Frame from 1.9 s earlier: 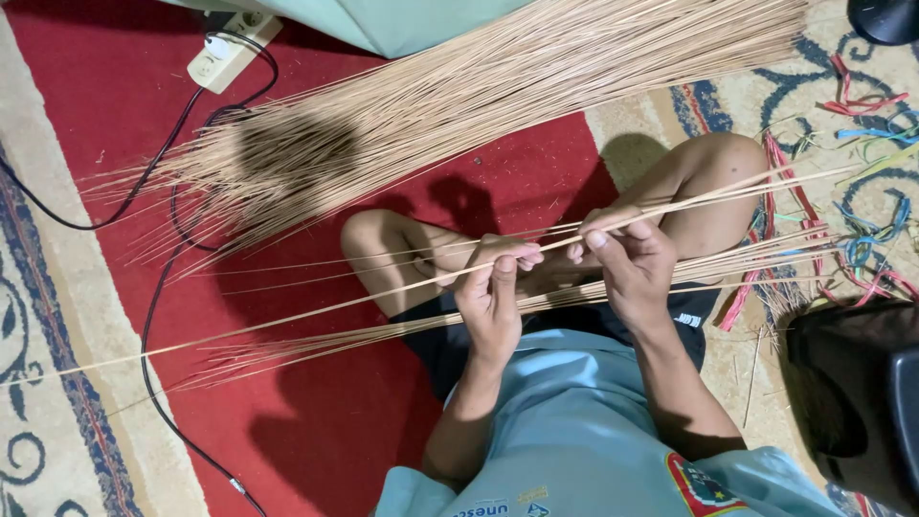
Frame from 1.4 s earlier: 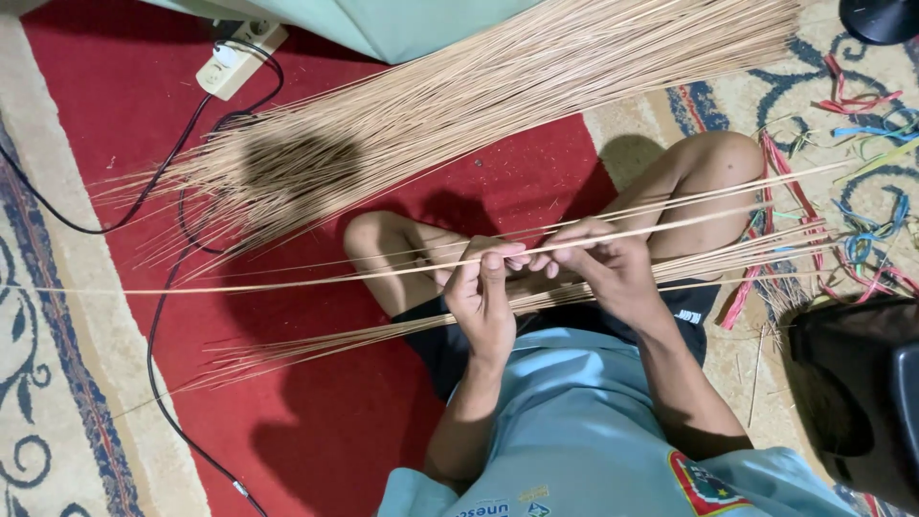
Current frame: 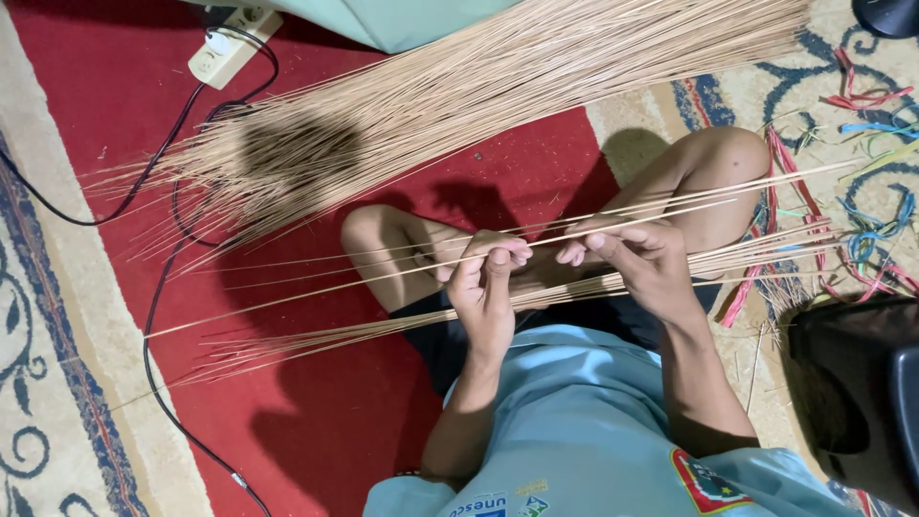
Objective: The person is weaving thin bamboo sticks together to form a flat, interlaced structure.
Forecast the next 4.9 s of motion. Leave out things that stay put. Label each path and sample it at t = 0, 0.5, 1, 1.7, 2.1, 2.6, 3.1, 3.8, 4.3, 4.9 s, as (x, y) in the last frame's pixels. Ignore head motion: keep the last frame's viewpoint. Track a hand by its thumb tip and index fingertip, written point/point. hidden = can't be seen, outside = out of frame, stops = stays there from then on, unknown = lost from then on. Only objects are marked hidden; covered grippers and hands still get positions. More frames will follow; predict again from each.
thin bamboo stick: (402, 274) (408, 258) (406, 268) (362, 289) (362, 268) (364, 265) (358, 269) (347, 288) (346, 284) (341, 292)
left hand: (498, 245)/(521, 246) (488, 242)/(512, 241) (515, 241)/(532, 241) (526, 237)/(542, 238) (486, 244)/(511, 243) (479, 243)/(505, 241) (485, 242)/(508, 241) (518, 238)/(545, 234) (533, 235)/(539, 224) (552, 238)/(542, 231)
right hand: (584, 243)/(567, 241) (585, 236)/(578, 234) (583, 233)/(574, 233) (615, 208)/(587, 232) (631, 227)/(600, 219) (617, 221)/(604, 211) (626, 208)/(615, 208) (615, 206)/(599, 216) (600, 218)/(595, 216) (602, 216)/(592, 220)

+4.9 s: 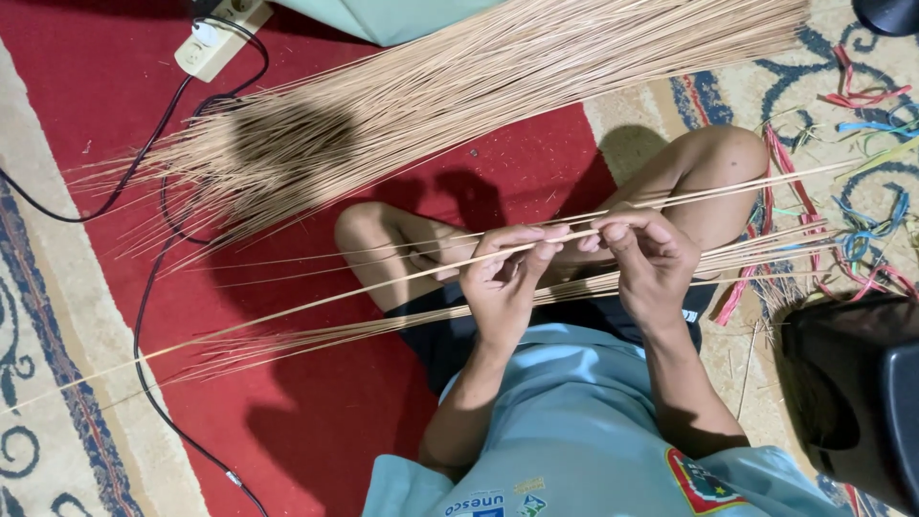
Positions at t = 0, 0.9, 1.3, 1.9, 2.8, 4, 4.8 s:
thin bamboo stick: (337, 296) (413, 290) (406, 283) (398, 274) (335, 261) (551, 227) (528, 229)
left hand: (554, 242)/(543, 235) (517, 250)/(543, 245) (514, 249)/(543, 245) (497, 247)/(524, 244) (547, 231)/(547, 227) (514, 242)/(531, 238) (496, 237)/(502, 226)
right hand: (604, 219)/(593, 222) (589, 224)/(588, 226) (585, 229)/(591, 229) (613, 224)/(594, 235) (601, 213)/(597, 214) (598, 209)/(602, 211) (582, 222)/(579, 216)

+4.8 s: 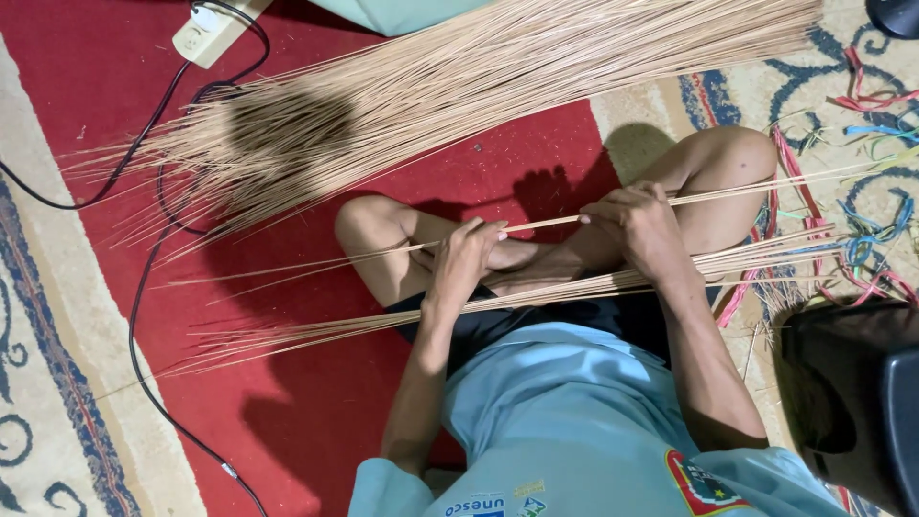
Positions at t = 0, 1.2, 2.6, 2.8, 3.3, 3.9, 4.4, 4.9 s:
thin bamboo stick: hidden hidden (650, 182) (675, 196) (679, 240) (667, 137) (689, 151) (700, 210)
left hand: (498, 234)/(505, 222) (455, 147)/(456, 144) (336, 234)/(364, 236) (384, 224)/(413, 236) (467, 245)/(492, 241) (488, 256)/(502, 254) (481, 255)/(498, 255) (473, 255)/(475, 264)
right hand: (586, 220)/(583, 214) (547, 180)/(549, 170) (689, 162)/(692, 163) (637, 183)/(645, 182) (538, 233)/(526, 246) (521, 251)/(521, 255) stops

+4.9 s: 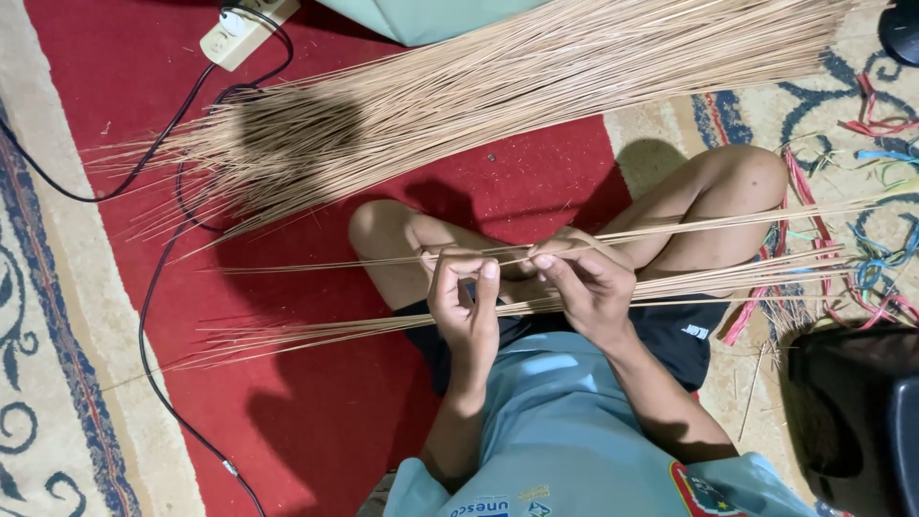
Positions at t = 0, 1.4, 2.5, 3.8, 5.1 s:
thin bamboo stick: (718, 224) (714, 212) (717, 147) (718, 154) (714, 191)
left hand: (490, 260)/(490, 270) (484, 267)/(485, 271) (501, 287)/(501, 284) (504, 270)/(499, 268) (479, 261)/(479, 259)

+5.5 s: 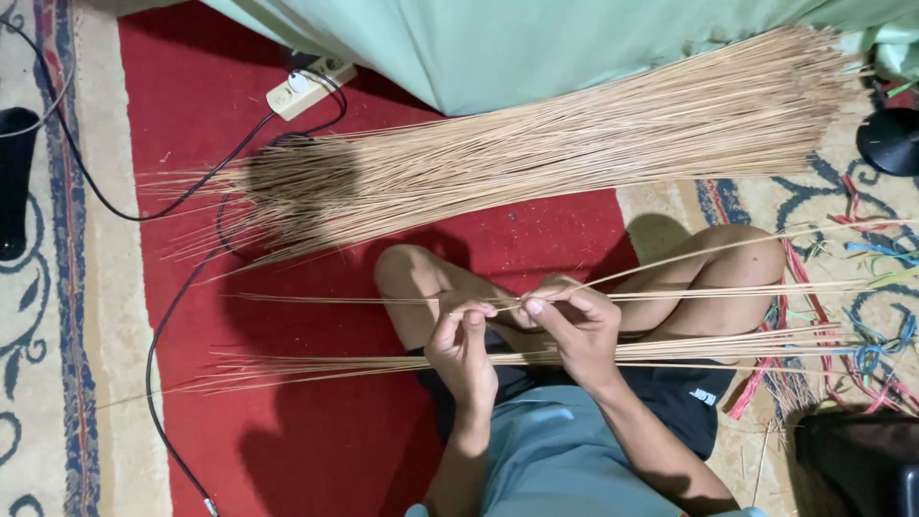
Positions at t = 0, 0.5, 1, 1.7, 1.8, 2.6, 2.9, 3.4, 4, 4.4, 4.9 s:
thin bamboo stick: (725, 247) (707, 294) (683, 288) (666, 314) (659, 301) (627, 296) (620, 296) (605, 303) (572, 307) (553, 310) (542, 306)
left hand: (475, 301)/(490, 306) (478, 304)/(497, 314) (478, 305)/(494, 308) (491, 307)/(507, 313) (482, 304)/(503, 306) (503, 292)/(520, 297) (501, 291)/(521, 297) (505, 300)/(527, 304) (511, 305)/(537, 310) (515, 305)/(541, 309) (513, 302)/(535, 302)
right hand: (526, 301)/(527, 308) (512, 312)/(517, 314) (530, 304)/(531, 312) (549, 304)/(536, 308) (562, 295)/(545, 296) (566, 289)/(551, 281) (579, 288)/(562, 277) (568, 293)/(558, 281) (577, 295)/(568, 282) (572, 298)/(564, 282) (589, 291)/(580, 277)

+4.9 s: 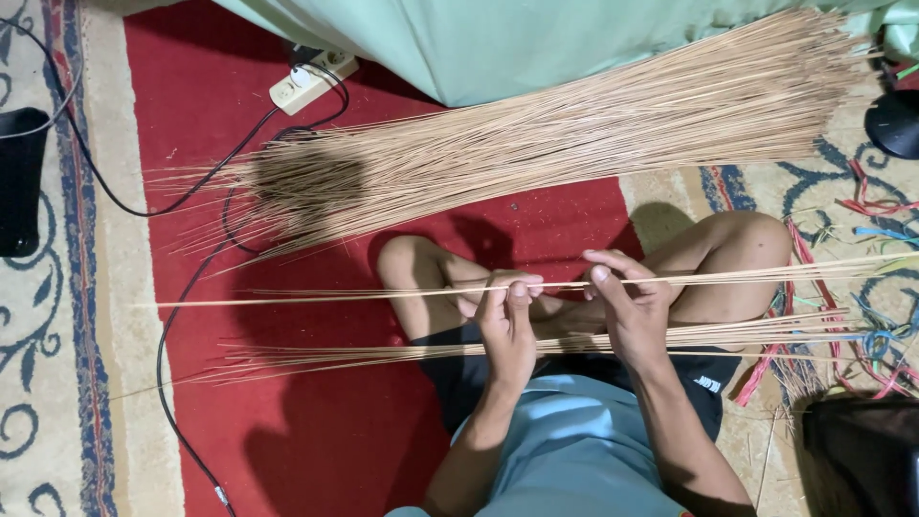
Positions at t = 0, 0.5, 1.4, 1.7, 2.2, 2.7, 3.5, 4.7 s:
thin bamboo stick: (546, 284) (540, 290) (524, 289) (518, 295) (505, 284) (506, 291) (498, 290) (513, 282)
left hand: (516, 281)/(538, 281) (525, 284)/(544, 286) (516, 284)/(523, 290) (505, 280)/(519, 293) (530, 280)/(541, 286) (536, 281)/(547, 286) (533, 283)/(545, 289) (552, 274)/(550, 277)
right hand: (593, 270)/(584, 255) (592, 276)/(585, 260) (577, 282)/(580, 269) (569, 289)/(568, 281) (577, 283)/(581, 270) (581, 284)/(578, 264) (585, 282)/(579, 265) (596, 272)/(591, 252)

